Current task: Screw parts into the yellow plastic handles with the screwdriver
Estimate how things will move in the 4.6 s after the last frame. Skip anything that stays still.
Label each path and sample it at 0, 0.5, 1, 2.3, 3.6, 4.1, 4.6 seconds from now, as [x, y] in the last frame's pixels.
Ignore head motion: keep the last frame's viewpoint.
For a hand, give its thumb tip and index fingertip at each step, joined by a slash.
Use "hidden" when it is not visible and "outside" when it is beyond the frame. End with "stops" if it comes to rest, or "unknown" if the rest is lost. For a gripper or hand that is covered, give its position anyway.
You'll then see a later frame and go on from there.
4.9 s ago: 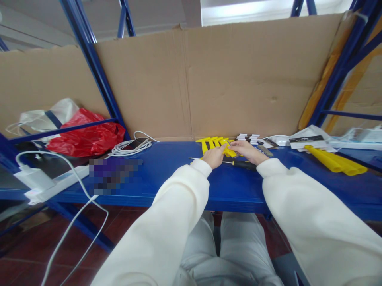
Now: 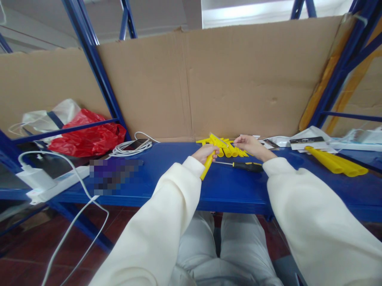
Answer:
black and yellow screwdriver: [233, 164] [233, 164] [233, 164] [234, 160] [253, 137] [261, 133] [260, 133]
left hand: [219, 152]/[219, 147] [222, 153]/[222, 148] [223, 152]/[222, 148] [210, 149]/[208, 145] [211, 149]/[210, 146] unknown
right hand: [231, 145]/[235, 144] [224, 148]/[230, 142] [222, 146]/[230, 142] [241, 164]/[250, 160] [275, 118]/[271, 123] [286, 123]/[287, 123] [285, 123]/[286, 125]

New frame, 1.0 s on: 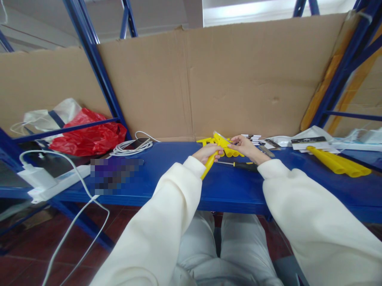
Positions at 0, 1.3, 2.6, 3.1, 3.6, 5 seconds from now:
black and yellow screwdriver: [234, 164] [234, 160] [254, 137] [262, 133] [261, 133] [252, 133]
yellow plastic T-shaped handle: [212, 159] [204, 159] [204, 159] hidden hidden [202, 157]
left hand: [223, 151]/[223, 147] [211, 149]/[208, 144] [212, 149]/[210, 145] unknown
right hand: [223, 146]/[231, 141] [241, 163]/[250, 160] [276, 117]/[272, 123] [287, 123]/[288, 123] [286, 123]/[287, 124] [281, 122]/[279, 125]

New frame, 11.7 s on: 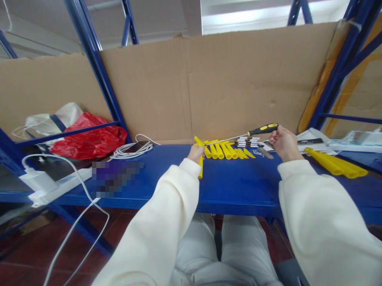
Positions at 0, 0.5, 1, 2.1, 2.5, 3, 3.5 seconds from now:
right hand: [273, 123]/[278, 128] [276, 123]/[284, 131] [275, 121]/[280, 128] [275, 121]/[283, 131] [274, 121]/[280, 130] [273, 119]/[279, 129] [281, 124]/[286, 129]

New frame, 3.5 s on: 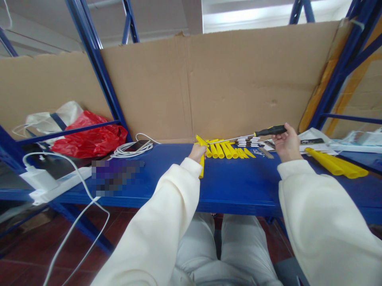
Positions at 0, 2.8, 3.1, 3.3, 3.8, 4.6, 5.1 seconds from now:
black and yellow screwdriver: [254, 134] [224, 159] stops
yellow plastic T-shaped handle: [202, 159] [222, 153] [223, 154] [223, 155] [223, 155] [227, 153] [227, 153]
left hand: [207, 149]/[207, 146] [218, 157]/[227, 150] [219, 159]/[229, 154] [220, 158]/[228, 152] stops
right hand: [282, 123]/[287, 129] [261, 156]/[253, 154] [259, 155]/[251, 154] [256, 154]/[252, 156] unknown

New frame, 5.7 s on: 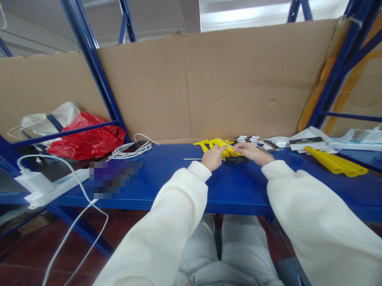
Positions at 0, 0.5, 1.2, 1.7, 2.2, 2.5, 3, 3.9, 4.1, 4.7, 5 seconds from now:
yellow plastic T-shaped handle: [225, 152] [225, 152] [215, 155] [217, 156] [218, 158] [218, 158] [218, 159] [220, 161] stops
left hand: [219, 155]/[227, 147] [218, 158]/[229, 147] [220, 153]/[219, 135] [225, 154]/[221, 137] [227, 157]/[224, 141] [227, 158]/[224, 141] [227, 157]/[224, 141] [229, 159]/[228, 142] stops
right hand: [228, 149]/[232, 152] [228, 147]/[233, 151] [262, 150]/[261, 152] [261, 152]/[258, 154] [260, 153]/[258, 155] [259, 153]/[257, 155] [258, 154]/[256, 156] [231, 144]/[236, 146] stops

